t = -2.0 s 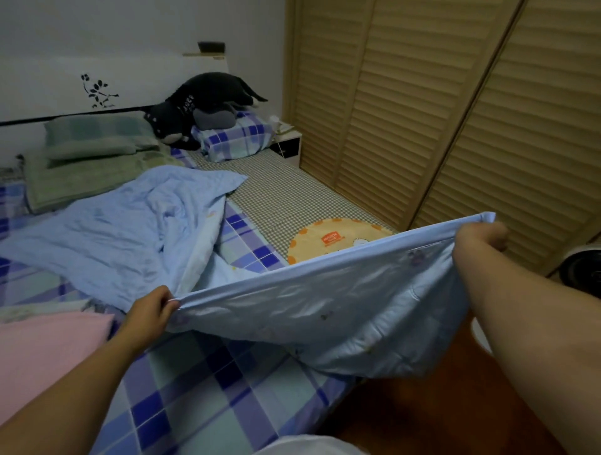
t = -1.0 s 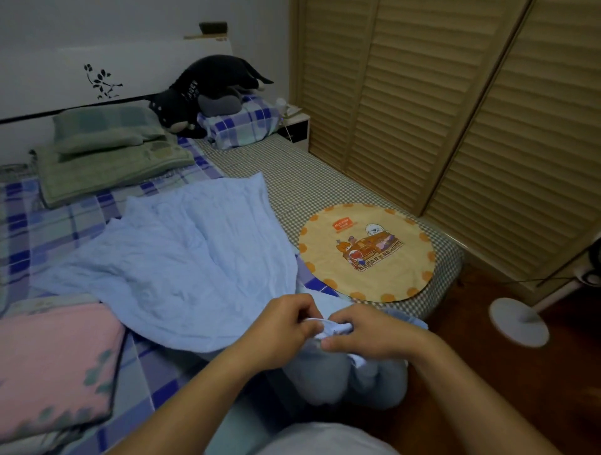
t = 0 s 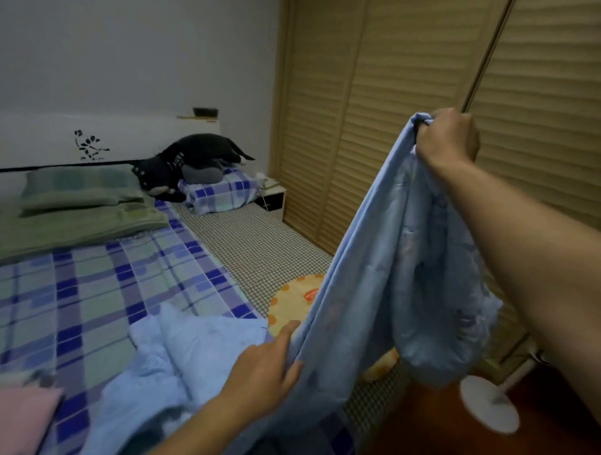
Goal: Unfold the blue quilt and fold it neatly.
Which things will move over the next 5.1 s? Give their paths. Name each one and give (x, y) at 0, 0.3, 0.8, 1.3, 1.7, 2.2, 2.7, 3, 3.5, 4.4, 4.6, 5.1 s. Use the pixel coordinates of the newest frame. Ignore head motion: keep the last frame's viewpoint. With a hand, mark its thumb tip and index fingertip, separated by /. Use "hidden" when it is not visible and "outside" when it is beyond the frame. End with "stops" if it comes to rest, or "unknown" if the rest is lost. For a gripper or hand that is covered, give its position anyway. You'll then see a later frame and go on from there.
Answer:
light blue patterned quilt: (329, 347) (345, 320) (367, 294) (383, 300) (381, 307) (357, 328) (315, 343) (278, 34) (224, 141) (250, 379) (247, 366) (224, 285)
left hand: (303, 360)/(301, 318) (330, 344)/(325, 302) (315, 284)/(300, 260) (327, 321)/(310, 326) (343, 333)/(330, 337) (267, 371)/(268, 368) (192, 312)/(180, 314) outside (88, 223)/(88, 222) outside (173, 429)/(164, 442) (163, 370)/(163, 370)
right hand: (424, 122)/(429, 126) (427, 116)/(430, 119) (460, 101)/(455, 105) (460, 110)/(451, 115) (456, 115)/(450, 117) (420, 186)/(415, 194) (368, 253)/(377, 259) outside/(411, 2) (344, 192)/(346, 188) (368, 378)/(369, 379) (341, 339)/(348, 337) (342, 273)/(339, 270)

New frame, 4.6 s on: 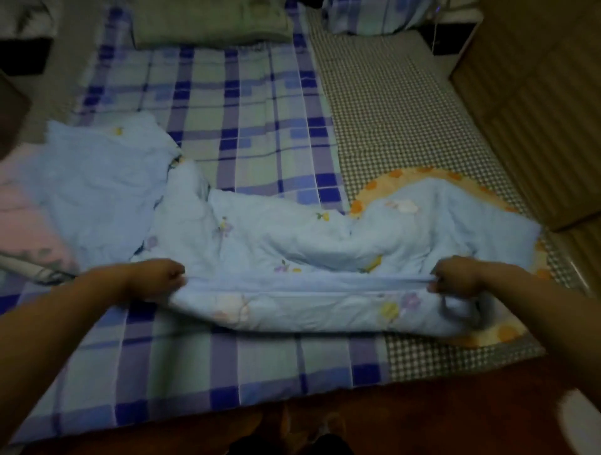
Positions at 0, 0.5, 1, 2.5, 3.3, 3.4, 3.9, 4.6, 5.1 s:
light blue patterned quilt: (282, 253) (270, 135) (276, 222) (200, 198) (229, 201) (207, 193) (238, 213) (242, 213) (247, 219)
left hand: (184, 274)/(172, 282) (156, 219)/(159, 218) (192, 327)/(206, 317) (198, 260)/(207, 235) (86, 230)/(93, 216) (20, 137)/(17, 125) (129, 188)/(134, 177) (225, 239)/(229, 202) (215, 241)/(217, 245)
right hand: (427, 285)/(440, 288) (499, 194)/(495, 185) (464, 326)/(448, 310) (262, 240)/(255, 232) (386, 102)/(384, 113) (372, 103)/(371, 116) (330, 134)/(342, 147) (333, 135)/(346, 155) (349, 154)/(357, 171)

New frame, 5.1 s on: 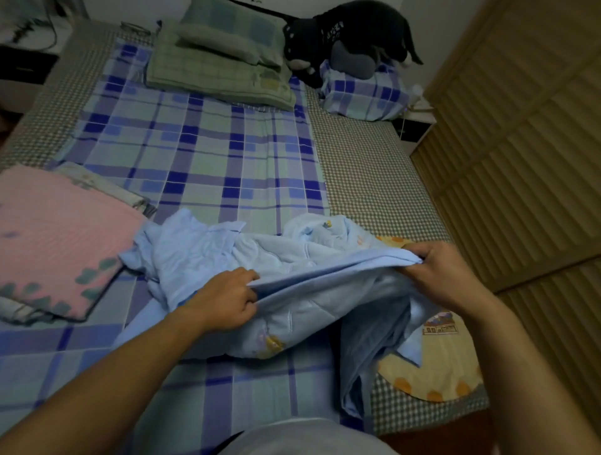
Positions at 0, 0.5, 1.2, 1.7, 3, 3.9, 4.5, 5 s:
light blue patterned quilt: (296, 291) (291, 282) (281, 288) (283, 286) (266, 314) (292, 294) (299, 293) (315, 268)
left hand: (253, 303)/(251, 305) (234, 327)/(224, 327) (309, 360)/(313, 355) (241, 314)/(244, 306) (158, 310)/(153, 324) (214, 314)/(213, 298) (297, 252)/(251, 226) (206, 276)/(206, 271)
right hand: (394, 259)/(399, 272) (417, 232)/(410, 238) (391, 238)/(391, 251) (403, 255)/(395, 260) (364, 249)/(365, 260) (362, 192)/(361, 201) (297, 177)/(330, 183) (387, 122)/(400, 145)

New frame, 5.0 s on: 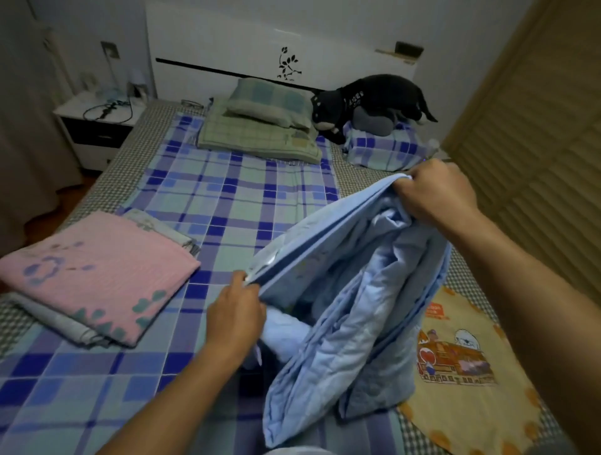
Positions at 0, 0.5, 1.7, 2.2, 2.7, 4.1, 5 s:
light blue patterned quilt: (347, 296) (370, 152) (314, 312) (316, 315) (316, 316) (336, 175) (237, 303)
left hand: (253, 302)/(252, 298) (166, 59)/(163, 27) (183, 447)/outside outside outside outside (3, 453)/outside
right hand: (404, 177)/(416, 194) outside (370, 369)/(373, 371) (386, 384)/(390, 378) (385, 395)/(388, 384) (424, 150)/(430, 154) (270, 396)/(273, 387)

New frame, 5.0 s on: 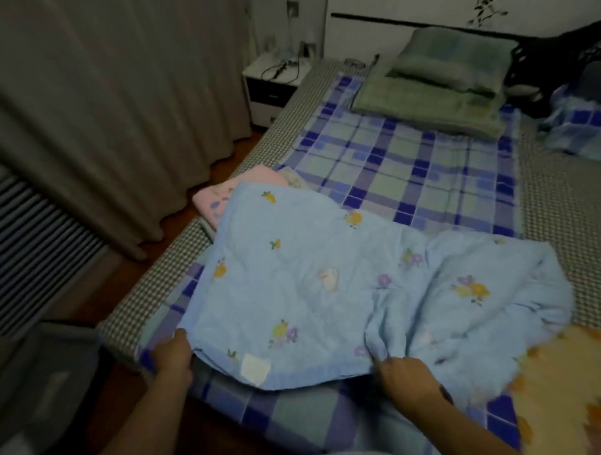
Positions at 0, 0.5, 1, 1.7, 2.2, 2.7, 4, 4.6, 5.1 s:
light blue patterned quilt: (371, 291) (373, 293) (424, 320) (388, 303) (389, 308) (390, 314) (416, 310) (413, 311) (420, 312)
left hand: (188, 338)/(186, 342) (249, 298)/(245, 303) (256, 304)/(253, 307) (317, 332)/(304, 329) (300, 341)/(298, 335) (301, 344)/(304, 340) (379, 347)/(389, 331) (369, 342)/(388, 341) (364, 340)/(382, 335)
right hand: (386, 401)/(391, 393) (559, 327)/(567, 303) outside (452, 381)/(452, 374) (490, 417)/(488, 415) (536, 281)/(526, 270) (385, 348)/(371, 321) (378, 352)/(372, 328) (373, 349)/(376, 341)

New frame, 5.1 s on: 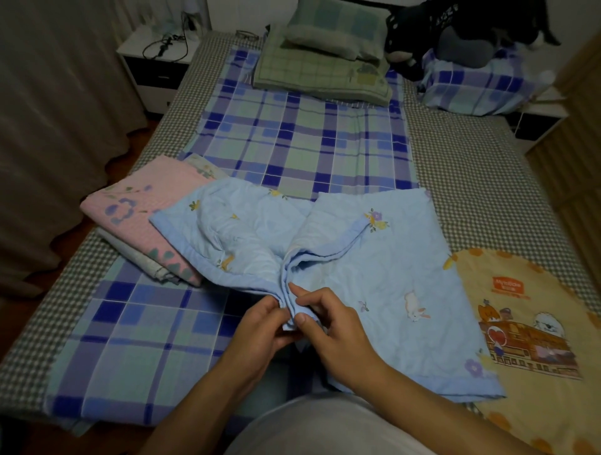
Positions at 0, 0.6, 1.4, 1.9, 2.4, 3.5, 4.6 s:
light blue patterned quilt: (333, 267) (328, 270) (327, 271) (395, 262) outside outside (518, 202)
left hand: (289, 308)/(305, 298) (293, 315)/(306, 305) (310, 326)/(323, 313) (456, 137)/(466, 96) unknown
right hand: (297, 314)/(299, 306) (298, 316)/(296, 309) (304, 323)/(303, 297) (506, 83)/(486, 50) unknown

